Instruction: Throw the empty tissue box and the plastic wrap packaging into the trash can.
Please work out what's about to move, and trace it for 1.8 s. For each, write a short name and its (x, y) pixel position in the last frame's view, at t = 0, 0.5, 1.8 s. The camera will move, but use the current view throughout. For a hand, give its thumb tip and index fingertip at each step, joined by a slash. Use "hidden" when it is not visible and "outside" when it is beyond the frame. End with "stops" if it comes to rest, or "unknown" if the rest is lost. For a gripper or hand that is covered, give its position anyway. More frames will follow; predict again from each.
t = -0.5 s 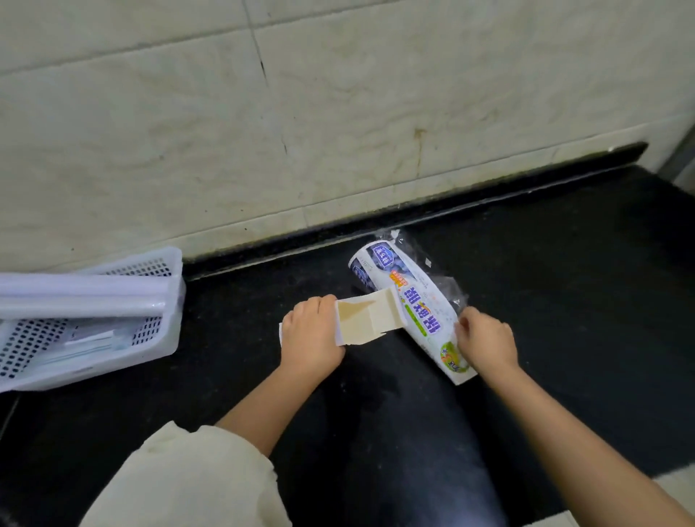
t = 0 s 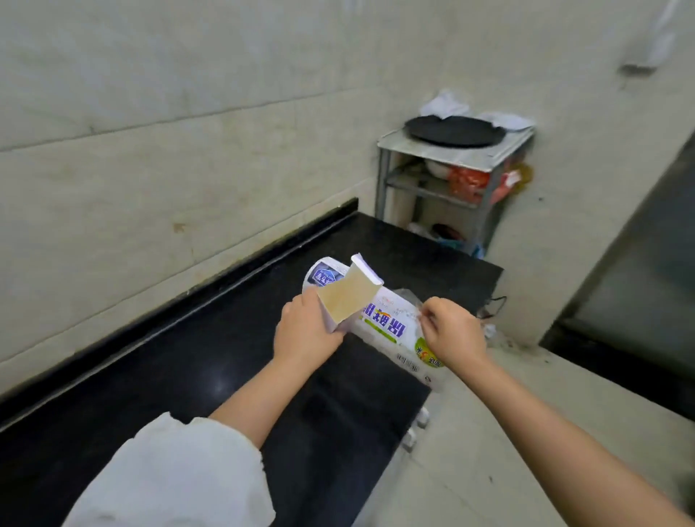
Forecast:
empty open cardboard tissue box: (341, 299) outside outside
white printed plastic wrap packaging: (379, 322) outside outside
left hand: (349, 322)/(320, 297) outside outside
right hand: (424, 312)/(425, 313) outside outside

